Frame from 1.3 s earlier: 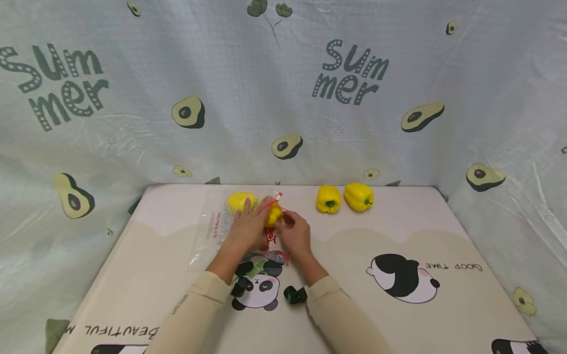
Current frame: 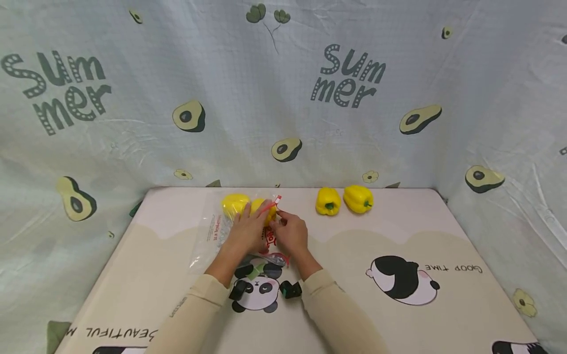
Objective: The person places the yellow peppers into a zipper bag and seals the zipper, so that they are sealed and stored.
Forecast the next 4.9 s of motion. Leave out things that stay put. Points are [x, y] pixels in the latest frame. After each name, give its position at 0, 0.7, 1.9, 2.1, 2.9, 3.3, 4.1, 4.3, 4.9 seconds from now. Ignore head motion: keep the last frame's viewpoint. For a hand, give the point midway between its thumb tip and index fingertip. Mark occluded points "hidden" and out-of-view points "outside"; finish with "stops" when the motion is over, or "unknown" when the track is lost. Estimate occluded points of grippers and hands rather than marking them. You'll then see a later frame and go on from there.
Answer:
yellow bell pepper: [328, 202] [328, 202] [327, 200] [328, 201] [323, 203] [318, 203] [314, 207] [312, 210] [303, 218]
right hand: [271, 216] [283, 210] [328, 197] [328, 197] [324, 199] [320, 199] [316, 203] [313, 206] [305, 215]

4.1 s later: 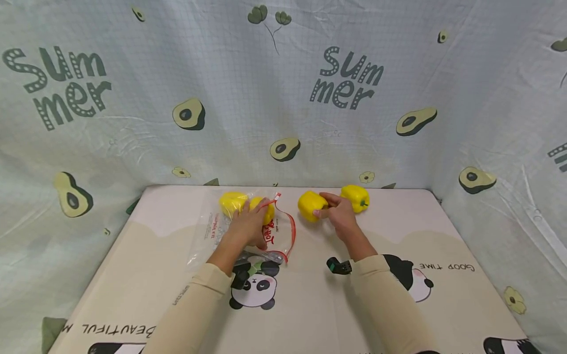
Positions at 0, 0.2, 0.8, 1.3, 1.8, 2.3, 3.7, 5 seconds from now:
yellow bell pepper: [312, 206] [309, 209] [301, 217] [294, 225] [282, 232] [277, 234] [266, 234] [260, 233]
right hand: [314, 202] [311, 205] [302, 214] [294, 220] [283, 227] [277, 228] [266, 229] [259, 231]

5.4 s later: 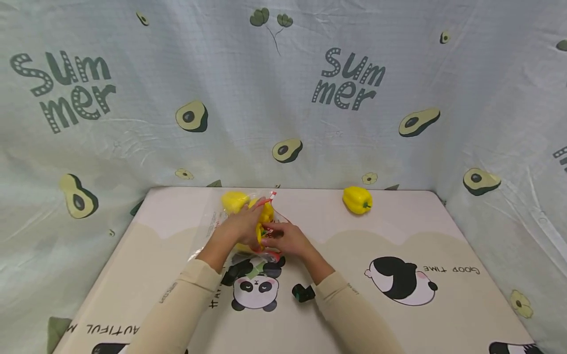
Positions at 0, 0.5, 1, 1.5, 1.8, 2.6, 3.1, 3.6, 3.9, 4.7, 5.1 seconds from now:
yellow bell pepper: [357, 200] [357, 200] [357, 200] [357, 200] [357, 200] [357, 199] [356, 200] [353, 201] [350, 201] [338, 208] [333, 212]
right hand: [258, 232] [285, 216] [312, 207] [337, 200] [350, 197] [365, 198] [360, 198] [358, 200] [355, 201] [344, 208] [339, 211]

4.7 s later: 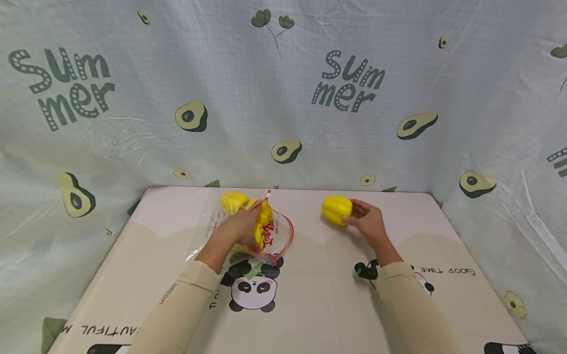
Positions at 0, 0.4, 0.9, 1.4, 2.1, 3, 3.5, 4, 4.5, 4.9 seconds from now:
yellow bell pepper: [337, 209] [331, 213] [322, 219] [306, 226] [284, 234] [274, 234] [271, 237] [268, 237] [265, 238] [262, 238]
right hand: [342, 209] [338, 212] [327, 216] [311, 221] [287, 229] [277, 229] [271, 232] [271, 232] [268, 235] [263, 235]

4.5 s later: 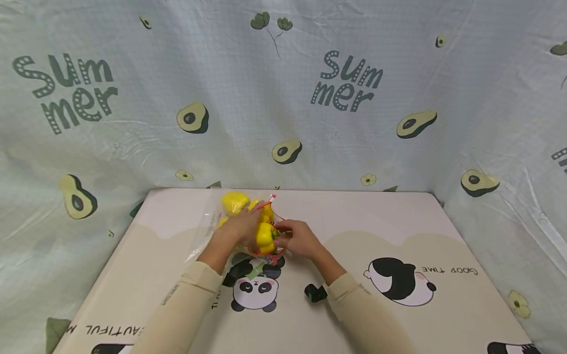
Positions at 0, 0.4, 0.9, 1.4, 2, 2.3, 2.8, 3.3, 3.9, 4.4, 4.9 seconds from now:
yellow bell pepper: [266, 237] [262, 236] [258, 236] [251, 237] [246, 236] [256, 224] stops
left hand: [258, 230] [257, 229] [259, 229] [259, 227] [263, 224] [270, 218] [274, 187] stops
right hand: [269, 235] [264, 235] [260, 237] [255, 237] [263, 232] [280, 210] [276, 194] [278, 192] [280, 191] [279, 194] [279, 196]

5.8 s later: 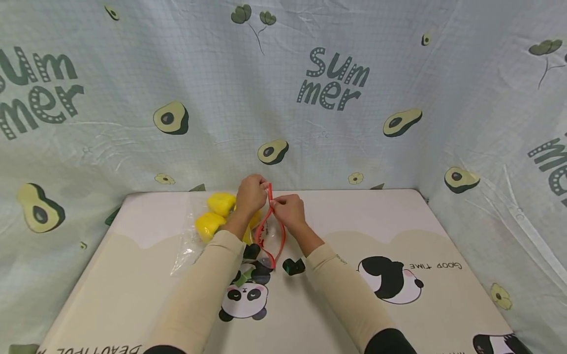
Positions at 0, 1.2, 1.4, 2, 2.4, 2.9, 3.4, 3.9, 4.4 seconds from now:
right hand: [267, 202] [271, 207] [271, 208] [272, 211] [272, 212] [272, 215] [273, 218] [273, 221] [274, 225]

